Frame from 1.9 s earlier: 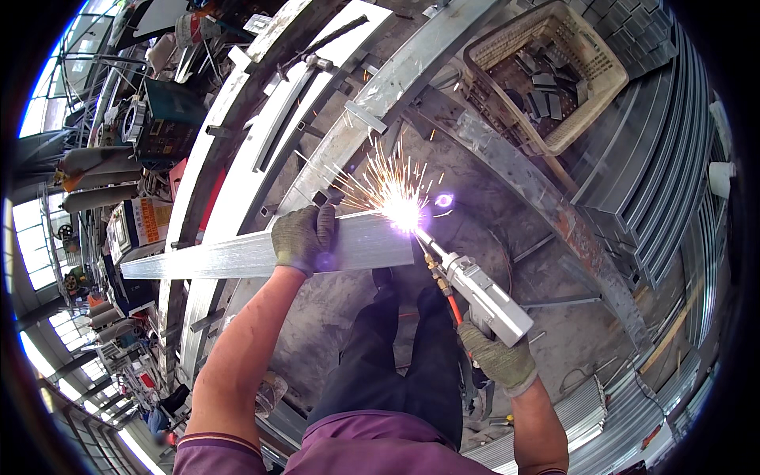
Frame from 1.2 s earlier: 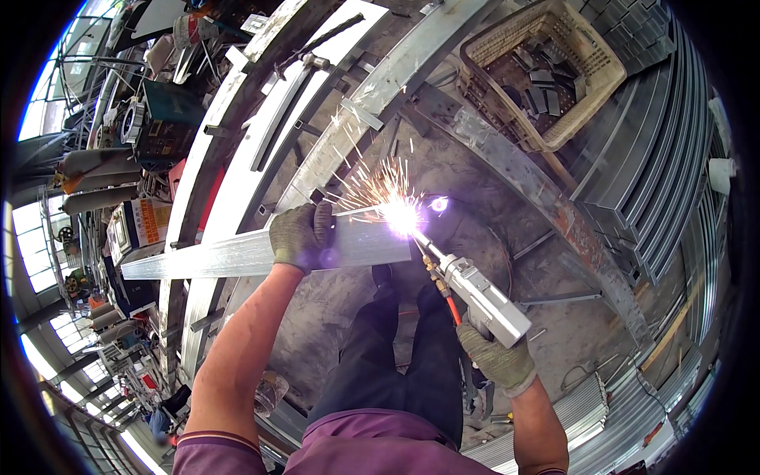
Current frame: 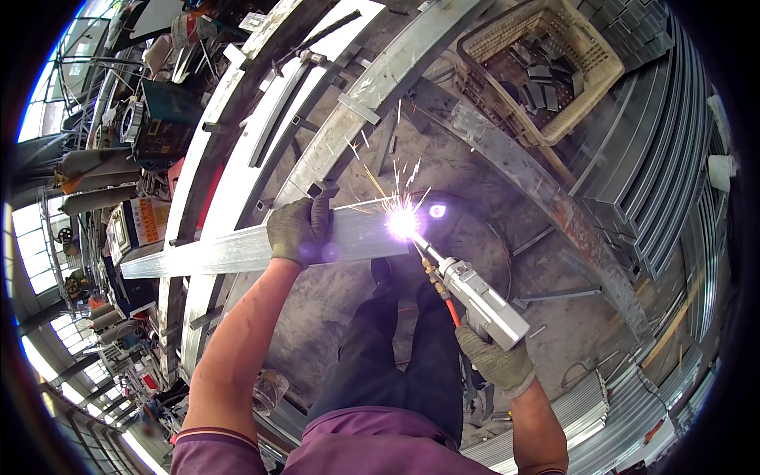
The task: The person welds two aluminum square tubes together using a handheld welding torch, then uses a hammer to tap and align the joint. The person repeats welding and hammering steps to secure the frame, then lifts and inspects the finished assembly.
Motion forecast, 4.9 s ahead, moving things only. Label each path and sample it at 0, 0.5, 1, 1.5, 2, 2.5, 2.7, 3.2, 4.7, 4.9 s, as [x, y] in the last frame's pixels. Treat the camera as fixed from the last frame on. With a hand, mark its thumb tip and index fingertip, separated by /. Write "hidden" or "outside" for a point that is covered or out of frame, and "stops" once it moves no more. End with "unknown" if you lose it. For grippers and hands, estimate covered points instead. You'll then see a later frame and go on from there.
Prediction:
silver handheld welding torch: [481, 302] [482, 305] [481, 310] [480, 314] [481, 318] [480, 321] [480, 323] [481, 327] [485, 328] [478, 321]
right hand: [460, 335]/[466, 311] [459, 339]/[465, 315] [459, 342]/[465, 319] [459, 346]/[465, 320] [460, 350]/[465, 325] [459, 351]/[465, 328] [459, 351]/[466, 328] [460, 356]/[466, 332] [464, 357]/[471, 340] [456, 347]/[462, 333]

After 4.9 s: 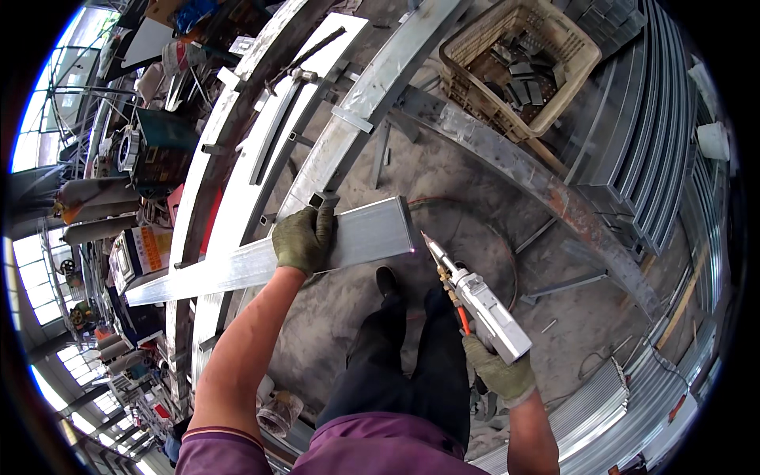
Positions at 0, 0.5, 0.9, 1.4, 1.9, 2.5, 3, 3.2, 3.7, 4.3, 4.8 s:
long rectangular aluminum tube frame: [347, 239] [338, 246] [324, 247] [314, 271] [328, 266] [344, 243] [336, 252] [333, 254] [332, 255] [325, 255] [323, 257]
silver handheld welding torch: [488, 313] [503, 325] [511, 323] [507, 323] [489, 327] [492, 320] [493, 291] [487, 273] [487, 256] [488, 260] [481, 254]
left hand: [330, 209]/[321, 226] [326, 272]/[303, 240] [335, 284]/[312, 269] [303, 261]/[296, 233] [326, 262]/[342, 233] [328, 264]/[315, 228] [326, 272]/[304, 235] [322, 272]/[303, 238] [328, 280]/[304, 236] [332, 294]/[302, 241] [333, 295]/[302, 240]
right hand: [469, 342]/[473, 327] [478, 350]/[484, 338] [481, 349]/[489, 339] [477, 349]/[485, 339] [461, 350]/[468, 339] [461, 347]/[474, 325] [475, 328]/[481, 298] [473, 311]/[477, 281] [476, 298]/[479, 266] [475, 301]/[477, 270] [468, 300]/[471, 268]

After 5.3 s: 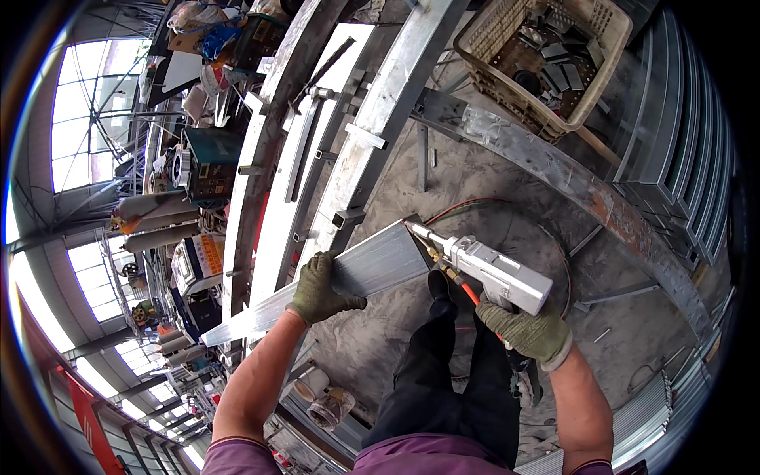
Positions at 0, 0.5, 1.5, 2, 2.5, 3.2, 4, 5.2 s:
silver handheld welding torch: [496, 273] [495, 274] [495, 279] [495, 281] [495, 284] [498, 289] [499, 293] [501, 300]
right hand: [479, 322]/[485, 290] [476, 319]/[480, 287] [476, 323]/[480, 294] [474, 325]/[480, 296] [477, 326]/[482, 297] [482, 328]/[485, 303] [483, 334]/[486, 311] [485, 338]/[490, 314]

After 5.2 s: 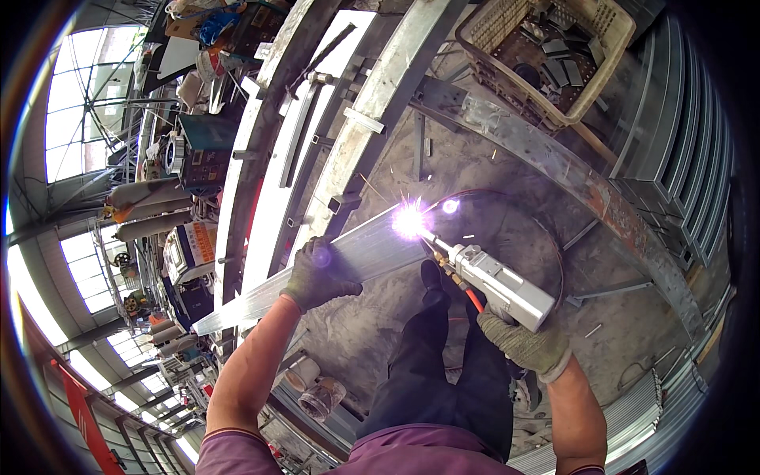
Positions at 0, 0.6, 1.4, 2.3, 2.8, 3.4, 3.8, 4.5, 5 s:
silver handheld welding torch: [499, 285] [499, 289] [501, 293] [503, 298] [503, 301] [504, 304] [505, 305] stops
right hand: [482, 323]/[487, 298] [483, 329]/[487, 303] [484, 333]/[488, 306] [486, 335]/[490, 310] [486, 338]/[490, 312] [486, 341]/[491, 315] [488, 341]/[492, 315] [488, 343]/[492, 317] [488, 346]/[493, 322]

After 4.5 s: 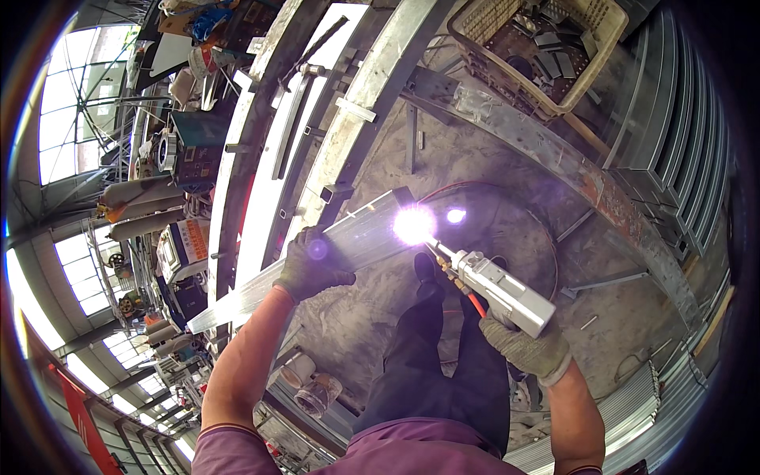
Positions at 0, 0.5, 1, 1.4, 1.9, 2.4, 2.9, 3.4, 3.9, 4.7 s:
silver handheld welding torch: [501, 291] [501, 294] [502, 296] [502, 298] [503, 299] [513, 310] [504, 311] [504, 302] stops
right hand: [485, 326]/[488, 301] [485, 330]/[489, 305] [486, 331]/[489, 305] [486, 335]/[490, 307] [487, 335]/[491, 307] [494, 344]/[499, 318] [479, 342]/[488, 314] [479, 337]/[487, 312] stops

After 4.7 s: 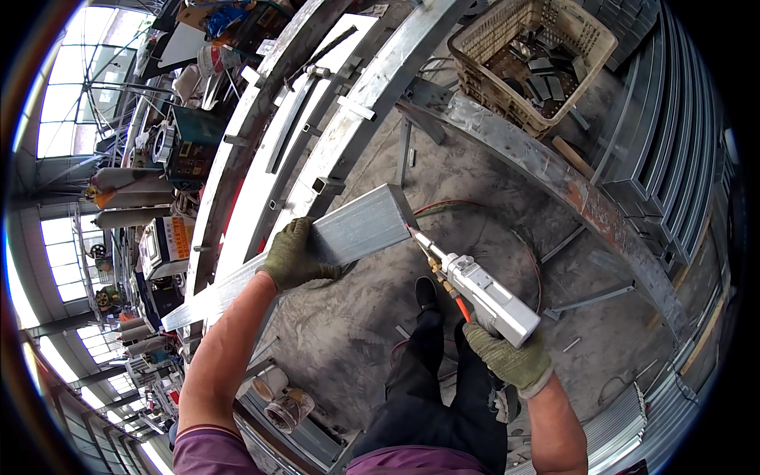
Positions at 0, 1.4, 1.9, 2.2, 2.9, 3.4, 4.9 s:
silver handheld welding torch: [489, 297] [488, 303] [490, 306] [492, 308] [501, 315] [490, 307] [481, 307]
right hand: [467, 333]/[473, 309] [467, 336]/[472, 315] [471, 341]/[474, 316] [472, 342]/[475, 319] [478, 346]/[484, 319] [467, 340]/[474, 315] [461, 336]/[467, 317]

